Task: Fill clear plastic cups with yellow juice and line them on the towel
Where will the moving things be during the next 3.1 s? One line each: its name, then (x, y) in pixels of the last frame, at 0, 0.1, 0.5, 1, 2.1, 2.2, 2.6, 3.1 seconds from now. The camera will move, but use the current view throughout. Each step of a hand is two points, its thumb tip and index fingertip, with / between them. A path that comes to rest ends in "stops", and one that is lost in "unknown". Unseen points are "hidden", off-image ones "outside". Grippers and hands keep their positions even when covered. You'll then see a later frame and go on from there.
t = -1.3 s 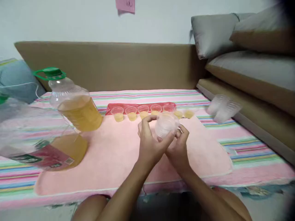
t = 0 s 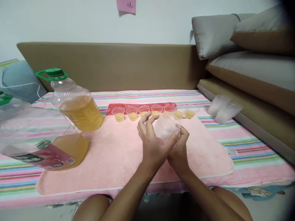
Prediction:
single clear plastic cup: hidden hidden (163, 122) (145, 129) (152, 143) stops
stack of clear plastic cups: (166, 128) (165, 128) (163, 133) (181, 124) (244, 125) (246, 125) (237, 125) (232, 125)
left hand: (176, 132)/(160, 118) (176, 133)/(159, 118) (171, 128)/(154, 115) (147, 130)/(140, 119) (143, 138)/(141, 130) (135, 136)/(135, 138) outside outside
right hand: (164, 136)/(177, 125) (164, 136)/(176, 126) (158, 141)/(173, 126) (175, 131)/(193, 121) (226, 127)/(263, 131) (229, 128)/(265, 133) (222, 129)/(253, 130) (220, 130)/(246, 129)

